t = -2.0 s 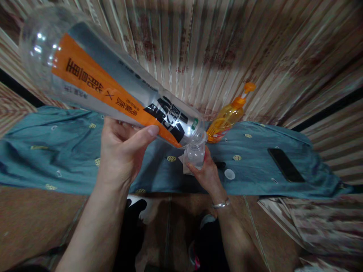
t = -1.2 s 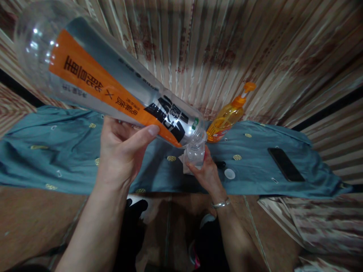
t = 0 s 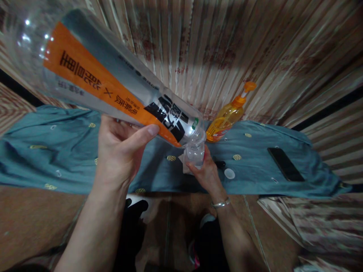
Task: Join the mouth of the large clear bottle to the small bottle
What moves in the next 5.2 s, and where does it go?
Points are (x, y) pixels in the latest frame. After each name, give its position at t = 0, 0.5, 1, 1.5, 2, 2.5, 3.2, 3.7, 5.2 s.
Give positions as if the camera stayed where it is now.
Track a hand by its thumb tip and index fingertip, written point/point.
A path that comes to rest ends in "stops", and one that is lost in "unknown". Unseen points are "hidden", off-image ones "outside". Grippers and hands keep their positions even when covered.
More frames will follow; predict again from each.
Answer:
left hand: (174, 127)/(141, 121) (173, 128)/(139, 122) (172, 128)/(141, 123) (172, 128)/(141, 122) (172, 128)/(143, 122) (173, 129)/(147, 120) (175, 129)/(150, 123) (172, 128)/(145, 124) (173, 131)/(146, 119)

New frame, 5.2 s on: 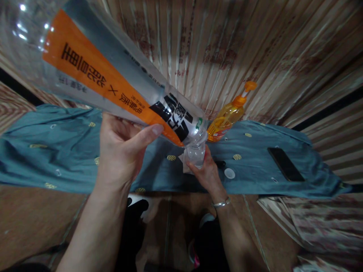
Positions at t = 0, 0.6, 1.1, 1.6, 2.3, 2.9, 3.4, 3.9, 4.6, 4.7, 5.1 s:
left hand: (177, 130)/(149, 119) (176, 132)/(143, 117) (173, 133)/(147, 125) (170, 132)/(143, 141) (171, 128)/(145, 130) (172, 134)/(145, 115) (167, 132)/(144, 111) (165, 131)/(139, 97) (166, 129)/(133, 82) (166, 129)/(137, 87) (165, 131)/(137, 102)

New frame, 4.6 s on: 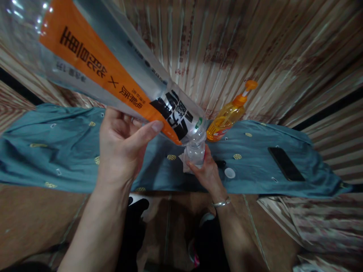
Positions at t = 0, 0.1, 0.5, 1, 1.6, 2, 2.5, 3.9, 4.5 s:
left hand: (167, 127)/(134, 77) (168, 126)/(138, 83) (166, 128)/(138, 98) (166, 127)/(139, 96) (168, 128)/(145, 123) (168, 129)/(140, 135) (166, 127)/(142, 117) (163, 125)/(143, 117) (163, 125)/(139, 106)

